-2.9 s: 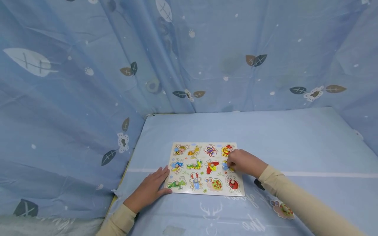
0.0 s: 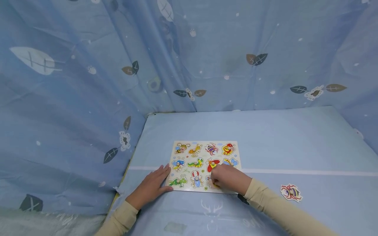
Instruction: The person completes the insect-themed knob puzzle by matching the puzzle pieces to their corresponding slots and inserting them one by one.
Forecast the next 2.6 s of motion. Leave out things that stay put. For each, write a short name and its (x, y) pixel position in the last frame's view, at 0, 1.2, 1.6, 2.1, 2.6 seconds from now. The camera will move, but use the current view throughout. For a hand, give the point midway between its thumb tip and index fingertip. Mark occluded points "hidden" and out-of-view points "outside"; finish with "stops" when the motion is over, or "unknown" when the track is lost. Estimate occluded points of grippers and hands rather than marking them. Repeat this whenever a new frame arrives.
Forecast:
striped spider puzzle piece: (291, 193) (289, 194) (289, 194) (257, 166) (212, 150)
right hand: (217, 183) (288, 196) (288, 196) (256, 169) (216, 151)

